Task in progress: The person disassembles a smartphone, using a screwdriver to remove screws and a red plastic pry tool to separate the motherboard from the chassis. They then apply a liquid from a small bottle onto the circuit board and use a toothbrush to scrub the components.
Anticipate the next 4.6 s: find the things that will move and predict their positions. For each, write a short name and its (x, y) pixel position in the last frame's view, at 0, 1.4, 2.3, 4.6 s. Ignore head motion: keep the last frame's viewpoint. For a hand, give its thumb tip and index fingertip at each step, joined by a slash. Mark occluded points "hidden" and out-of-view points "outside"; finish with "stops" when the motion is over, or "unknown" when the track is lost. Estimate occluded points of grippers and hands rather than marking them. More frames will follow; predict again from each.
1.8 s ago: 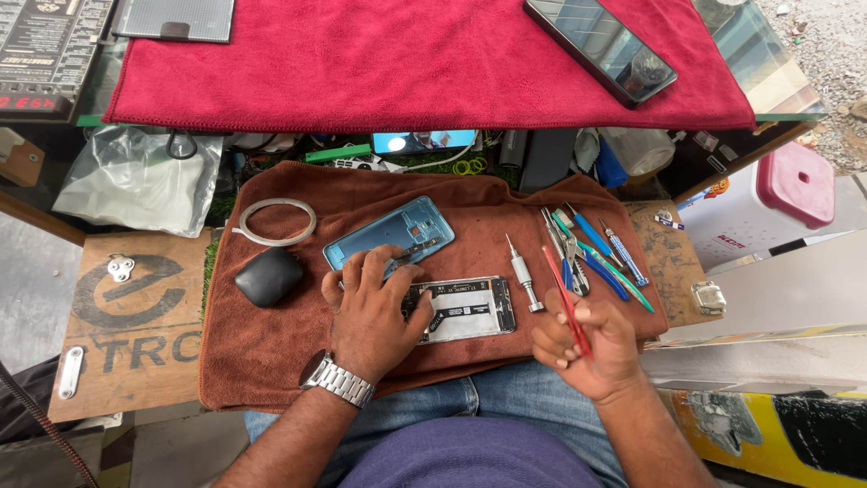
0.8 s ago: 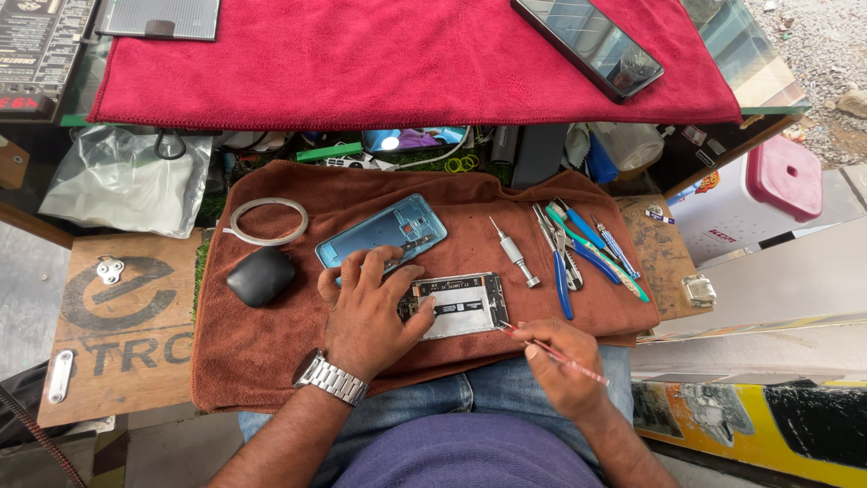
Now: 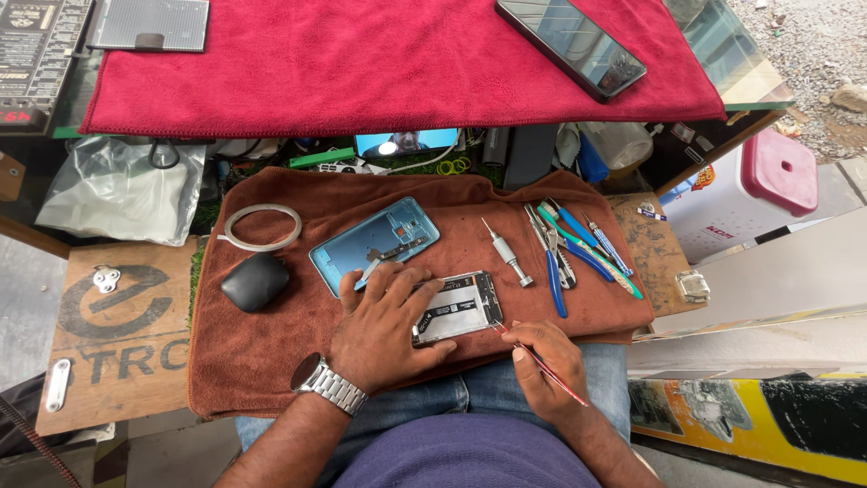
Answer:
red tweezers-like pry tool: (542, 365) (506, 338) (499, 337) hidden
small black speaker module: (488, 298) (491, 270) (349, 244) (349, 244)
left hand: (450, 350)/(436, 284) (448, 339)/(438, 295) (466, 335)/(458, 283) (148, 49)/(140, 41)
right hand: (516, 348)/(509, 334) (487, 322)/(486, 308) (481, 326)/(481, 307) unknown

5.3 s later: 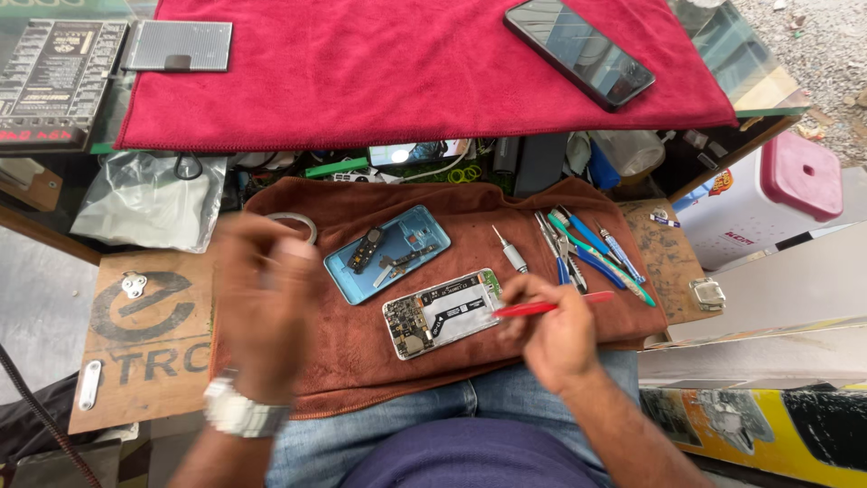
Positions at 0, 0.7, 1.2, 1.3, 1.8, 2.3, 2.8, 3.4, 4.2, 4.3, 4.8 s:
red tweezers-like pry tool: (539, 306) (530, 314) (527, 319) (527, 320) (528, 326) (523, 329) (525, 318) (515, 284) (431, 313) (428, 312) hidden
left hand: (303, 242)/(299, 242) (414, 313)/(404, 284) (410, 310)/(403, 295) (413, 310)/(402, 295) (404, 348)/(379, 296) (408, 359)/(376, 300) (418, 357)/(388, 292) stops
right hand: (546, 287)/(515, 297) (503, 303)/(507, 295) (503, 303)/(500, 292) (503, 304)/(500, 292) (501, 307)/(500, 296) (502, 311)/(497, 297) (501, 307)/(505, 285) (496, 304)/(503, 273) (431, 320)/(421, 302) (430, 319)/(422, 302) (426, 312)/(421, 301)

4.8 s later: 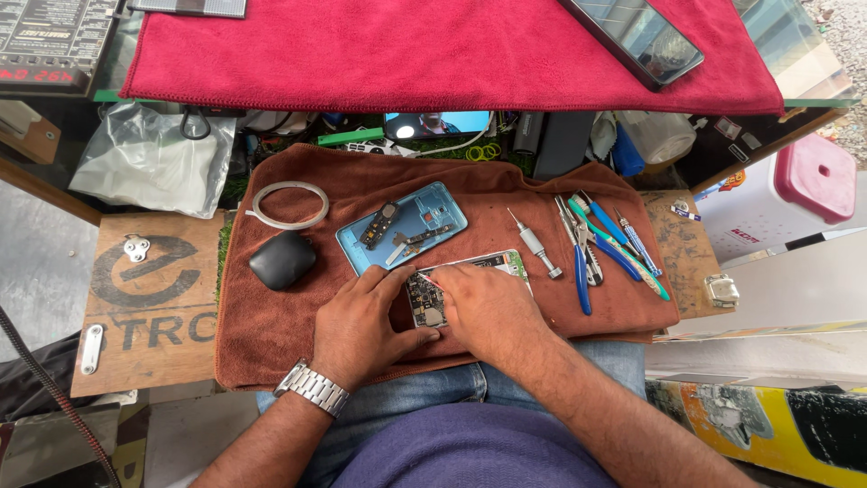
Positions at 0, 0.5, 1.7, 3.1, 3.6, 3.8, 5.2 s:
red tweezers-like pry tool: hidden hidden (452, 275) (490, 305) (473, 315) stops
right hand: (445, 292)/(440, 280) (450, 300)/(431, 277) (462, 284)/(457, 268) (484, 311)/(477, 298) (495, 322)/(478, 308) (502, 324)/(473, 307) (492, 322)/(472, 313)

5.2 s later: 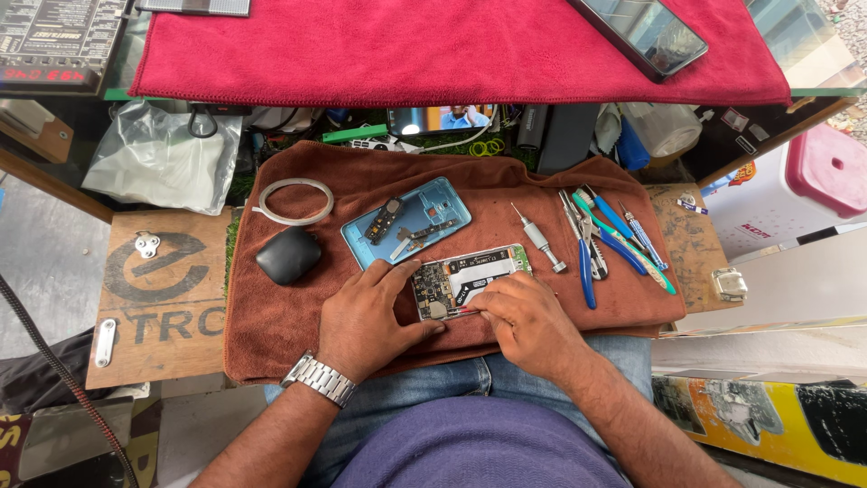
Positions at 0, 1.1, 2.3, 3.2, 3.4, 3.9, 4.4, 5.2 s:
red tweezers-like pry tool: (470, 310) (475, 312) (468, 317) (472, 315) (472, 313) (473, 313) (476, 312) (509, 278)
phone motherboard: (432, 290) (432, 290) (432, 290) (432, 289) (431, 289) (424, 284) (414, 271) (402, 262)
left hand: (440, 331)/(413, 262) (442, 332)/(415, 261) (441, 332)/(415, 261) (431, 323)/(415, 257) (430, 321)/(415, 256) (425, 316)/(405, 252) (425, 302)/(387, 251) (406, 296)/(383, 238)
right hand: (496, 316)/(475, 306) (491, 315)/(478, 307) (489, 320)/(476, 311) (488, 319)/(477, 310) (487, 318)/(476, 310) (488, 318)/(477, 309) (488, 319)/(477, 307) (503, 300)/(496, 289)

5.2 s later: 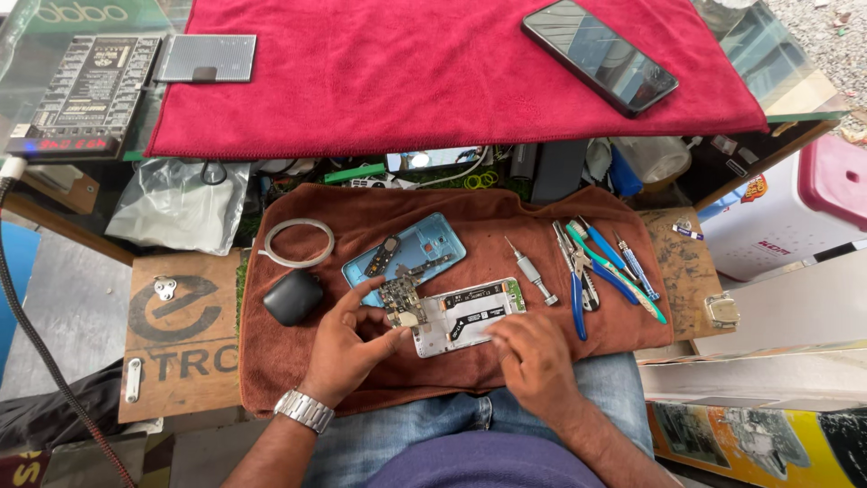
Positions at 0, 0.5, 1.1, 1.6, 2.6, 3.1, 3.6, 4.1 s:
red tweezers-like pry tool: (509, 312) (529, 290) (531, 273) (541, 292) stops
left hand: (406, 334)/(384, 277) (397, 334)/(379, 273) (400, 334)/(382, 276) (394, 329)/(373, 274) (394, 335)/(381, 273) (402, 343)/(387, 277) (396, 338)/(385, 278) (388, 335)/(394, 277)
right hand: (501, 337)/(493, 325) (535, 310)/(532, 278) (535, 321)/(535, 291) (543, 321)/(561, 296) (644, 325)/(668, 332) (681, 323)/(649, 314) (728, 271)/(735, 269) (681, 118)/(686, 112)

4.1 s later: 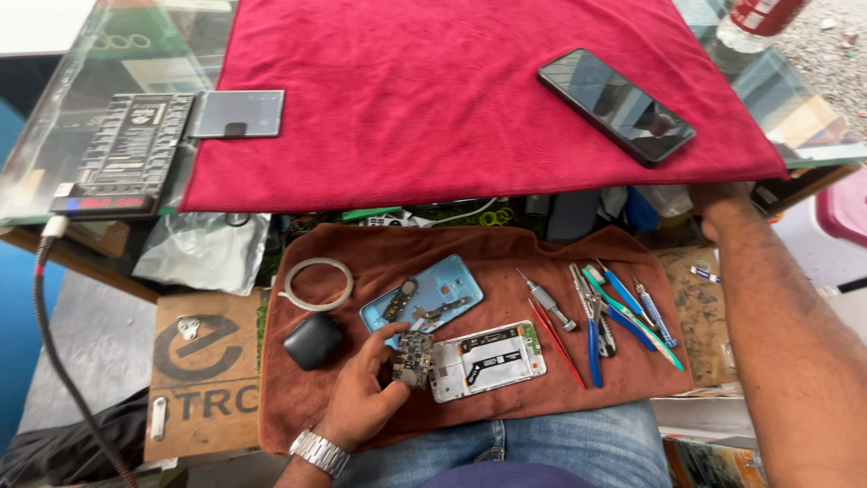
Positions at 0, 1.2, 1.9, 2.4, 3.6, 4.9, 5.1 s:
phone motherboard: (413, 359) (409, 361) (405, 362) (408, 362) (410, 362) (431, 360) (430, 363)
small translucent squeeze bottle: hidden (557, 318) (495, 286) (495, 282) (501, 358) (539, 372) (526, 375)
thin bottle nozzle cap: hidden (619, 258) (524, 245) (523, 246) (523, 273) stops
left hand: (401, 386)/(407, 324) (396, 389)/(400, 328) (395, 389)/(400, 326) (396, 390)/(400, 327) (397, 391)/(401, 326) (426, 402)/(417, 331) (424, 403)/(418, 331)
right hand: (703, 151)/(707, 144) (611, 267)/(593, 266) (522, 248)/(508, 251) (522, 250)/(505, 250) (525, 285)/(522, 249) (532, 391)/(538, 342) (523, 398)/(527, 346)

